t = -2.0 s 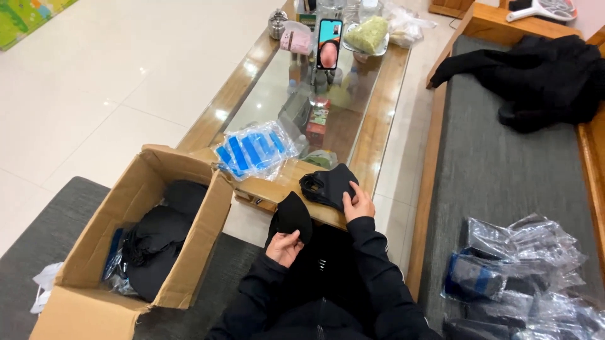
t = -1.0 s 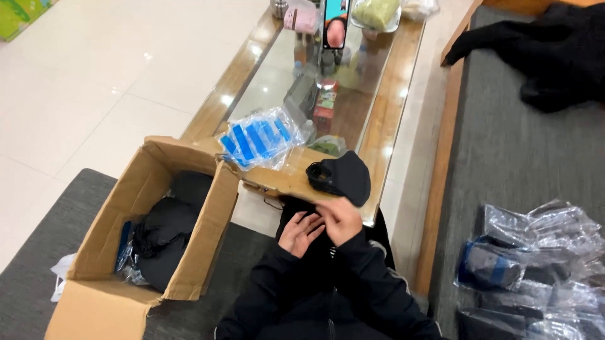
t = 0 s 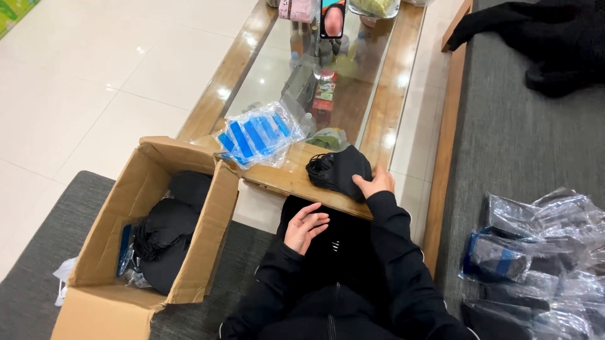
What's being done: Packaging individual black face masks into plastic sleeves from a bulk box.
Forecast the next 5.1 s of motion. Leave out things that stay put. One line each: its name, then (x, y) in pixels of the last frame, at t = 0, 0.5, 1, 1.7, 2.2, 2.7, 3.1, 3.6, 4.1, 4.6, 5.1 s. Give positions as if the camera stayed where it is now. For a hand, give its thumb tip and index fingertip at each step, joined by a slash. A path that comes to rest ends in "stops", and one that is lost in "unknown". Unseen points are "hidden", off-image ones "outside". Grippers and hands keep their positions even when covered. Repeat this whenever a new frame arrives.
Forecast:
stack of black face masks: (341, 172) (340, 180) (340, 185) (343, 186) (343, 186) (341, 183) (329, 197) (334, 193) (350, 179) (349, 181) (399, 185)
clear plastic sleeve with blue print: hidden hidden hidden hidden hidden hidden hidden hidden hidden (255, 124) (322, 174)
left hand: (318, 216)/(320, 205) (331, 185)/(323, 152) (341, 196)/(339, 164) (344, 196)/(349, 167) (338, 196)/(346, 167) (346, 196)/(311, 161) (328, 193)/(313, 170) (323, 180)/(317, 170) (272, 149)/(268, 145) (250, 133)/(251, 128) (307, 199)/(315, 188)
right hand: (353, 177)/(374, 164) (342, 191)/(357, 177) (345, 196)/(351, 178) (352, 194)/(354, 174) (354, 197)/(354, 180) (353, 198)/(356, 189) (341, 205)/(343, 191) (334, 196)/(339, 187) (350, 181)/(357, 182) (350, 185)/(359, 177) (395, 187)/(404, 183)

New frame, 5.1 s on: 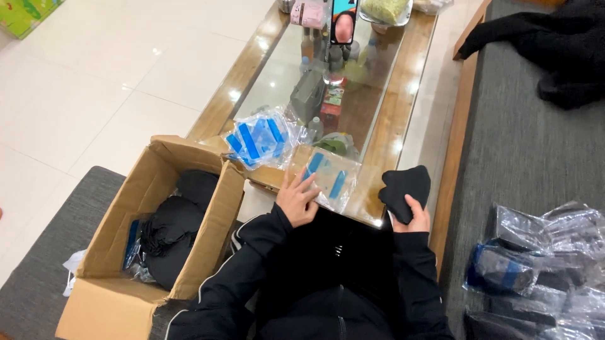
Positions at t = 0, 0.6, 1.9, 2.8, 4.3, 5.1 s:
stack of black face masks: (406, 192) (375, 196) (366, 201) (368, 201) (345, 194) (326, 203)
clear plastic sleeve with blue print: (328, 178) (328, 176) (330, 171) (341, 177) (337, 191) (330, 204)
left hand: (313, 202)/(321, 191) (349, 198)/(348, 191) (338, 187)/(336, 187) (361, 213)/(366, 203) (355, 216)/(353, 206) (321, 198)/(322, 183)
right hand: (401, 194)/(411, 190) (374, 199)/(385, 195) (368, 204)/(378, 198) (364, 202)/(372, 202) (355, 211)/(365, 199) (379, 198)/(392, 185)

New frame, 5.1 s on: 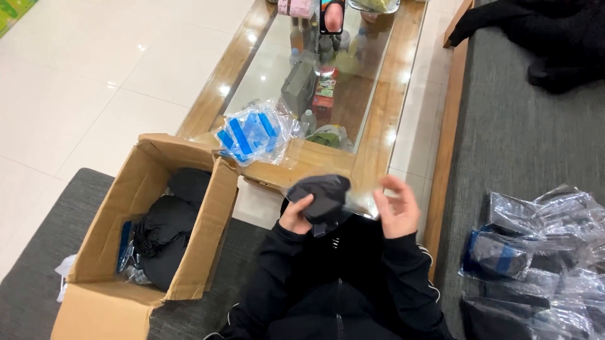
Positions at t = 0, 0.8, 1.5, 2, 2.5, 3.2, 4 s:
stack of black face masks: (320, 197) (375, 183) (443, 220) (473, 280) (484, 278) (485, 284) (497, 295)
clear plastic sleeve with blue print: (324, 198) (372, 182) (453, 225) (478, 282) (488, 279) (491, 285) (501, 295)
left hand: (316, 192)/(316, 177) (321, 216)/(324, 198) (314, 213)/(319, 196) stops
right hand: (374, 191)/(386, 177) (371, 189)/(389, 173) (445, 222)/(463, 223) (484, 284)/(502, 290) (495, 286)/(512, 292) (476, 278)/(505, 264) (467, 282)/(474, 268)

